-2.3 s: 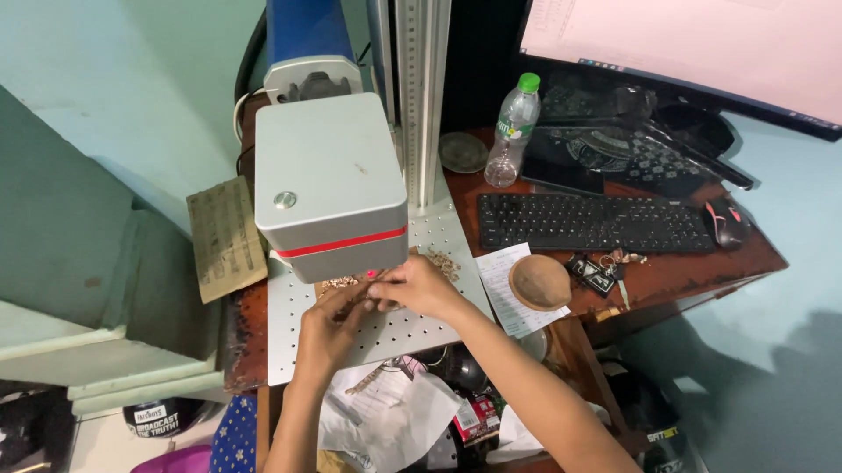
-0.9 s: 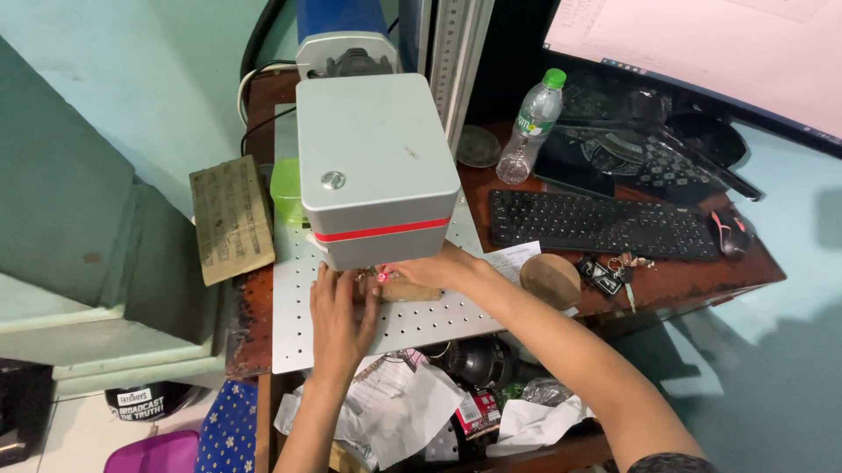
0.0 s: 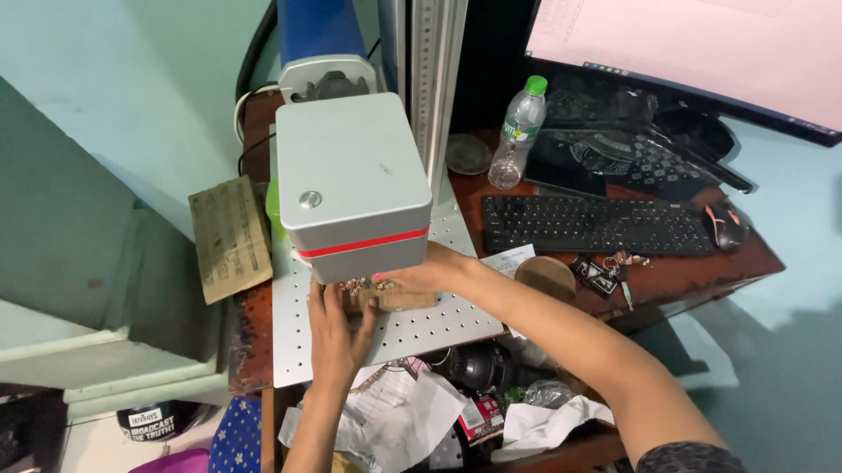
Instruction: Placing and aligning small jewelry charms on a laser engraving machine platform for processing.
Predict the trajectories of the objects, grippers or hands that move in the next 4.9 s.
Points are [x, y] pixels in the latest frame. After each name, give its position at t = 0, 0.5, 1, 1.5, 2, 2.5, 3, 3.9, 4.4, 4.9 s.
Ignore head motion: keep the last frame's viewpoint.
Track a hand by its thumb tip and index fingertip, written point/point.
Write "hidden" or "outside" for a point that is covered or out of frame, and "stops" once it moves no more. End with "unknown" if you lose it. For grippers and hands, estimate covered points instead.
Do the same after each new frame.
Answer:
left hand: [372, 302]/[338, 270] [370, 305]/[327, 272] [374, 297]/[327, 268] [380, 304]/[374, 294] [382, 304]/[377, 294] [382, 304]/[376, 294] [383, 303]/[376, 295] [384, 301]/[375, 294] [373, 325]/[325, 273] [371, 317]/[334, 290]
right hand: [382, 259]/[378, 253] [403, 274]/[398, 259] [392, 273]/[395, 262] [386, 285]/[378, 284] [381, 272]/[376, 262] [377, 271]/[376, 264] [374, 269]/[373, 260] [377, 275]/[372, 260] [416, 324]/[426, 257] [427, 304]/[435, 262]

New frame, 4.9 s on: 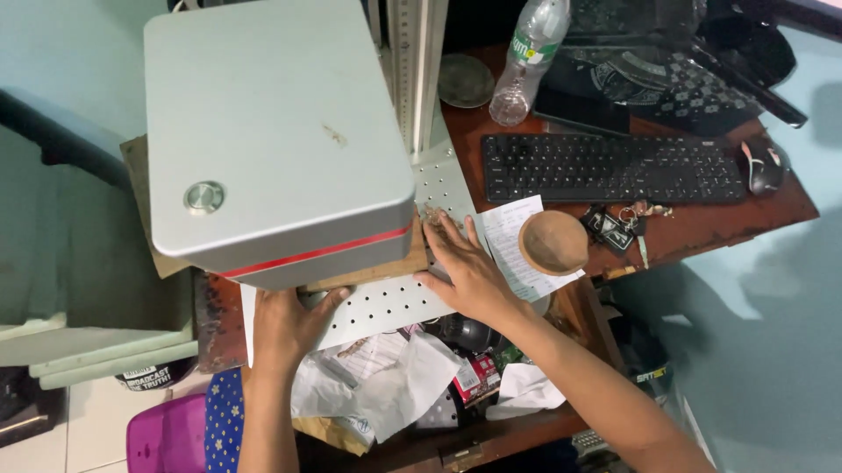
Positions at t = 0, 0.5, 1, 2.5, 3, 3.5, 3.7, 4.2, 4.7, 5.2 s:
left hand: [350, 294]/[305, 262] [343, 301]/[306, 273] [342, 305]/[303, 280] [338, 293]/[310, 257] [339, 294]/[305, 261] [339, 295]/[303, 260] [336, 296]/[302, 263] [337, 294]/[311, 275] [341, 295]/[311, 264] [339, 294]/[305, 259]
right hand: [414, 276]/[423, 226] [422, 277]/[431, 262] [421, 276]/[416, 236] [418, 279]/[428, 247] [419, 278]/[426, 240] [417, 277]/[424, 238] [417, 277]/[423, 236] [422, 281]/[429, 224] [543, 193]/[565, 180] [552, 189]/[572, 178]

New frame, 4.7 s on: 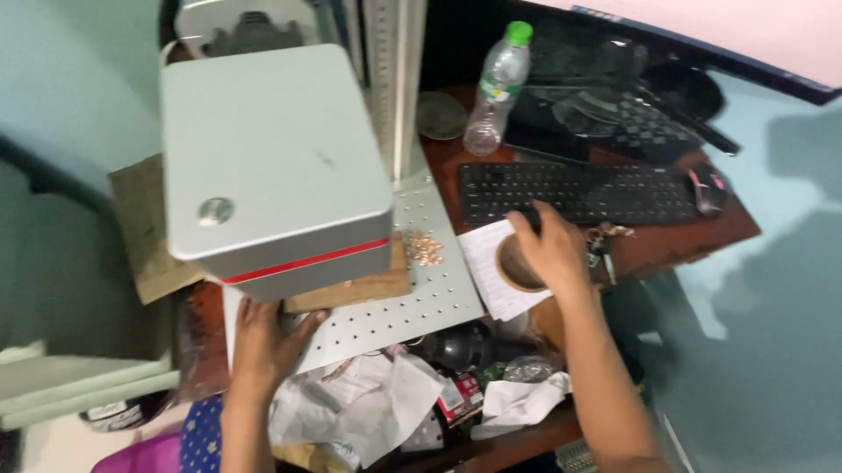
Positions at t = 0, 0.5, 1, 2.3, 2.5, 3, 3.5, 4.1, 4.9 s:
small rose-gold charm: hidden [349, 283] [349, 283] [394, 300] [402, 303] [416, 411] [422, 437] [412, 296] hidden
left hand: [325, 317]/[296, 288] [324, 316]/[290, 283] [326, 316]/[289, 286] [330, 318]/[280, 270] [326, 317]/[277, 268] [320, 314]/[286, 275] [321, 315]/[289, 275] [319, 317]/[284, 278] [294, 299]/[281, 273]
right hand: [514, 216]/[534, 205] [521, 212]/[540, 203] [415, 274]/[410, 256] [401, 253]/[398, 246] [408, 292]/[402, 290] [424, 393]/[418, 397] [430, 405]/[424, 420] [427, 289]/[414, 301] [321, 279]/[325, 271]

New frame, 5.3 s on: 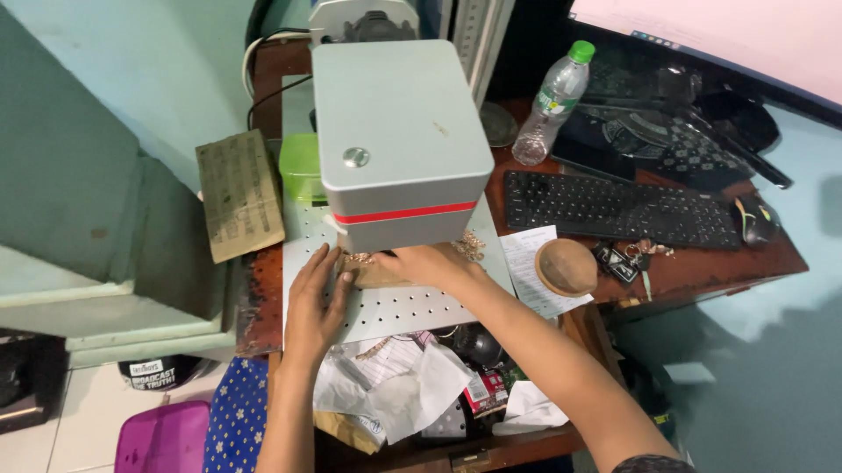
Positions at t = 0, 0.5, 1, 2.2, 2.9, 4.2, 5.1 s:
small rose-gold charm: hidden [372, 270] [406, 304] [399, 255] [393, 256] [400, 257] [400, 257]
left hand: [350, 274]/[339, 249] [355, 279]/[353, 259] [408, 304]/[412, 306] [389, 290]/[399, 295] [388, 290]/[398, 296] [375, 295]/[329, 255] [361, 301]/[330, 265]
right hand: [370, 252]/[375, 234] [381, 279]/[382, 272] [414, 299]/[413, 296] [404, 256]/[395, 248] [395, 237]/[392, 238] [445, 292]/[456, 255] [450, 285]/[454, 257]

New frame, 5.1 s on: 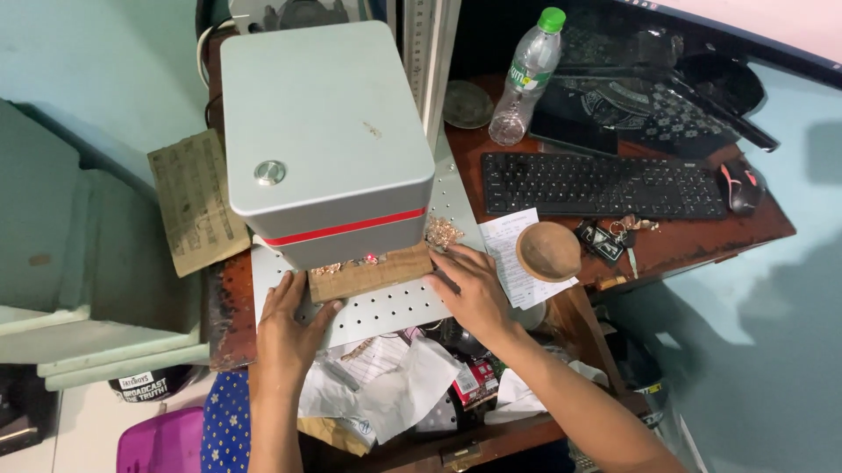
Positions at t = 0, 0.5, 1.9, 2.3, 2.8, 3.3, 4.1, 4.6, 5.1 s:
small rose-gold charm: [371, 259] [371, 259] [371, 259] [371, 259] [371, 259] [371, 259] [368, 258] [441, 232] hidden
right hand: [427, 281]/[430, 252] [430, 277]/[432, 256] [435, 280]/[437, 253] [550, 189]/[532, 170] [532, 166]/[520, 153] [469, 205]/[462, 193] [374, 264]/[371, 260] [419, 237]/[423, 222] [355, 260]/[359, 239]

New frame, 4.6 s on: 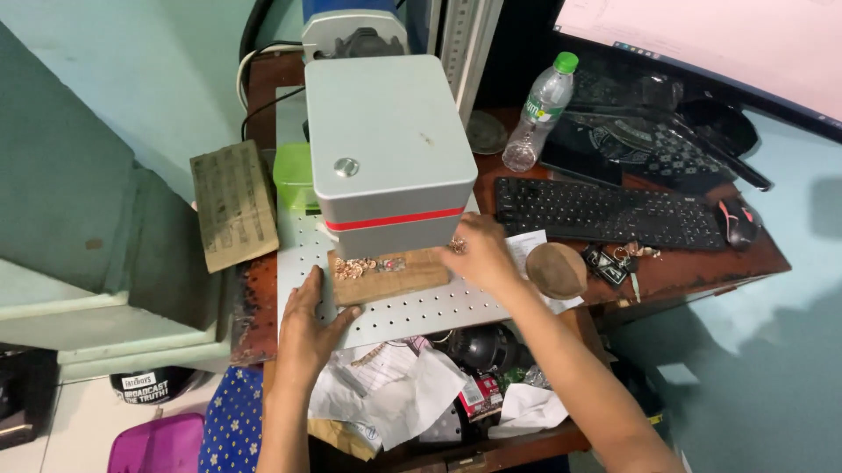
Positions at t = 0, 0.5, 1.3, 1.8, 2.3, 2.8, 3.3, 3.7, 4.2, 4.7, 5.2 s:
small rose-gold charm: hidden [369, 265] [373, 307] [380, 324] [383, 303] [380, 263] stops
left hand: [360, 314]/[314, 270] [358, 313]/[313, 271] [375, 318]/[376, 298] [380, 327]/[382, 334] [370, 314]/[380, 319] [329, 297]/[346, 301] [324, 296]/[340, 296] [321, 294]/[340, 299] [315, 292]/[334, 300] stops
right hand: [434, 249]/[439, 236] [375, 265]/[379, 248] [377, 309]/[375, 306] [389, 328]/[384, 322] [390, 305]/[386, 303] [391, 263]/[379, 263] [390, 263]/[380, 263] [386, 266]/[382, 264] [390, 268]/[385, 260] [385, 257]/[380, 247] [380, 259]/[379, 247]

